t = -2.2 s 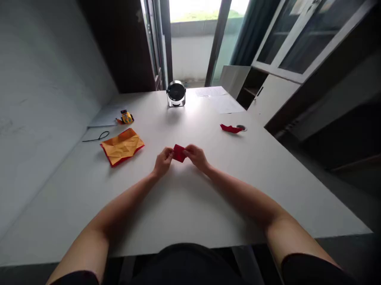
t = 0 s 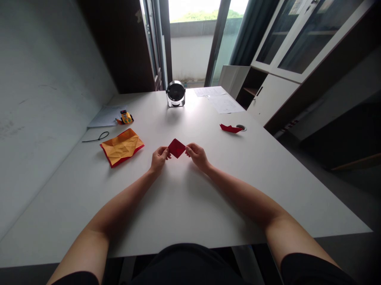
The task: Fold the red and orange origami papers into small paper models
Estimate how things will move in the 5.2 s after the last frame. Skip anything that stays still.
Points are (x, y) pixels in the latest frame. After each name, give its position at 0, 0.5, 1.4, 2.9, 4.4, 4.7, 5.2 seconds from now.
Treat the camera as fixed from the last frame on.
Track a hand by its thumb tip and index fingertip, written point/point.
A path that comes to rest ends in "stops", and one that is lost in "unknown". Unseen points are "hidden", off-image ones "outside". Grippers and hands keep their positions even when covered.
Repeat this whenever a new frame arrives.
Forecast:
red origami paper boat: (177, 148) (179, 156) (178, 150) (179, 155) stops
left hand: (169, 149)/(170, 150) (175, 153)/(176, 150) (174, 151)/(176, 150) (177, 154)/(180, 159) (174, 150)/(178, 154) (176, 153)/(178, 154) (175, 153)/(176, 153)
right hand: (187, 147)/(186, 150) (182, 153)/(182, 154) (181, 154)/(182, 155) (183, 152)/(187, 159) (184, 153)/(181, 153) (185, 152)/(182, 153) (180, 156)/(183, 158)

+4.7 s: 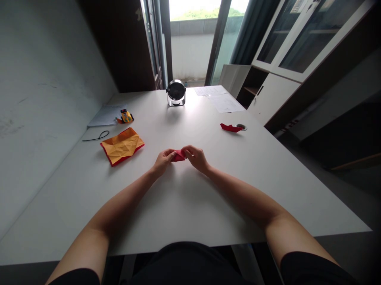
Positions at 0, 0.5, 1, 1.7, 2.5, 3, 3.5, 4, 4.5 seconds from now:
left hand: (177, 152)/(179, 153) (175, 152)/(176, 152) (176, 153)/(177, 153) (177, 155)/(178, 156) (173, 153)/(174, 154) (164, 146)/(164, 147) (167, 148)/(167, 148) (174, 152)/(173, 151) (177, 154)/(177, 157)
right hand: (185, 151)/(182, 153) (181, 155)/(183, 158) (179, 157)/(178, 157) (181, 155)/(180, 157) (183, 154)/(183, 156) (188, 153)/(186, 153) (181, 159)/(180, 150) (181, 155)/(182, 159) (178, 161)/(181, 162)

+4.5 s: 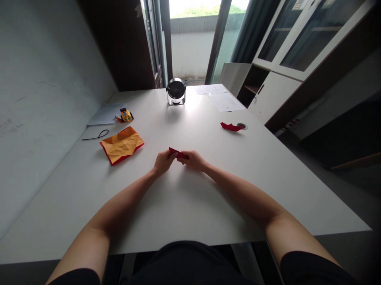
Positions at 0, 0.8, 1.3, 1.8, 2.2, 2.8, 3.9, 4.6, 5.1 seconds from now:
red origami paper boat: (179, 154) (176, 152) (178, 149) (177, 147) (224, 130) (231, 128) stops
orange origami paper: (122, 144) (122, 144) (122, 144) (122, 144) (122, 144) (122, 144) (114, 143) stops
left hand: (177, 153)/(177, 156) (170, 147)/(169, 154) (168, 146)/(169, 154) (171, 148)/(172, 156) (173, 150)/(173, 156) (172, 150)/(173, 155) (133, 144)/(125, 138) (131, 143)/(127, 138) (127, 144)/(126, 137)
right hand: (178, 160)/(181, 162) (183, 156)/(186, 159) (189, 150)/(189, 153) (189, 147)/(189, 151) (227, 134)/(228, 136) (233, 133)/(235, 136) (220, 134)/(222, 138) stops

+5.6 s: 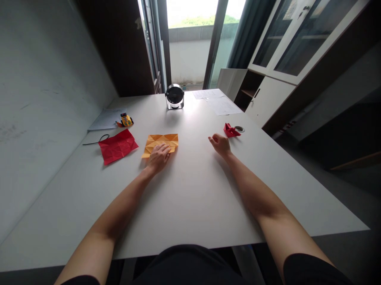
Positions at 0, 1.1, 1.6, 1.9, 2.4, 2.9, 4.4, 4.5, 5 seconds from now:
orange origami paper: (161, 146) (180, 158) (179, 158) (179, 157) (176, 156) (175, 155) (179, 157) (178, 160) (182, 155)
left hand: (170, 154)/(173, 150) (173, 160)/(173, 150) (168, 156)/(170, 155) (165, 153)/(168, 152) (162, 150)/(164, 149) (163, 150)/(163, 150) (175, 161)/(178, 155) (176, 162)/(178, 153) (175, 161)/(175, 151)
right hand: (210, 137)/(213, 142) (187, 165)/(182, 151) (188, 159)/(184, 153) (189, 155)/(186, 153) (192, 151)/(189, 151) (191, 152)/(192, 153) (183, 156)/(180, 150) (180, 160)/(177, 152) (189, 153)/(189, 146)

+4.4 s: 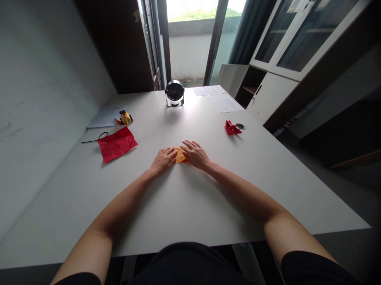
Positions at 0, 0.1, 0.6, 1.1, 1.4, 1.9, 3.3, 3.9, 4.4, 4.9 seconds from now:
left hand: (176, 159)/(179, 153) (176, 160)/(178, 151) (175, 159)/(175, 149) (175, 157)/(174, 147) (168, 153)/(166, 143) (168, 154)/(168, 139) (174, 154)/(174, 152) (171, 160)/(174, 156) (168, 155)/(171, 148) (176, 157)/(177, 156)
right hand: (184, 154)/(180, 148) (181, 158)/(177, 149) (190, 151)/(189, 144) (184, 156)/(180, 148) (187, 152)/(184, 145) (183, 157)/(177, 152) (188, 151)/(189, 143) (186, 156)/(184, 144) (191, 145)/(191, 138) (190, 145)/(187, 138)

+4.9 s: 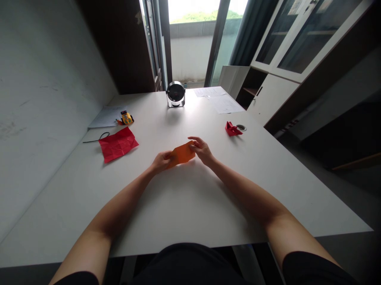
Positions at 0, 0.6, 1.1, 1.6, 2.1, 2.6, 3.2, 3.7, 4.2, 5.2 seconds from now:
orange origami paper: (181, 154) (179, 154) (178, 162) (177, 166) (174, 161) (173, 156) (175, 150) (177, 151) (178, 151) (178, 162)
left hand: (177, 158)/(177, 157) (175, 153)/(177, 153) (175, 154)/(177, 155) (178, 155)/(177, 159) (171, 150)/(170, 153) (166, 147)/(166, 149) (164, 146)/(165, 149) (169, 148)/(169, 150) (169, 148)/(169, 149) (174, 152)/(176, 154)
right hand: (191, 146)/(188, 139) (183, 151)/(181, 150) (181, 158)/(180, 160) (179, 160)/(181, 163) (182, 156)/(184, 161) (187, 148)/(188, 153) (183, 154)/(181, 151) (181, 157)/(181, 156) (185, 153)/(189, 158) (187, 156)/(179, 154)

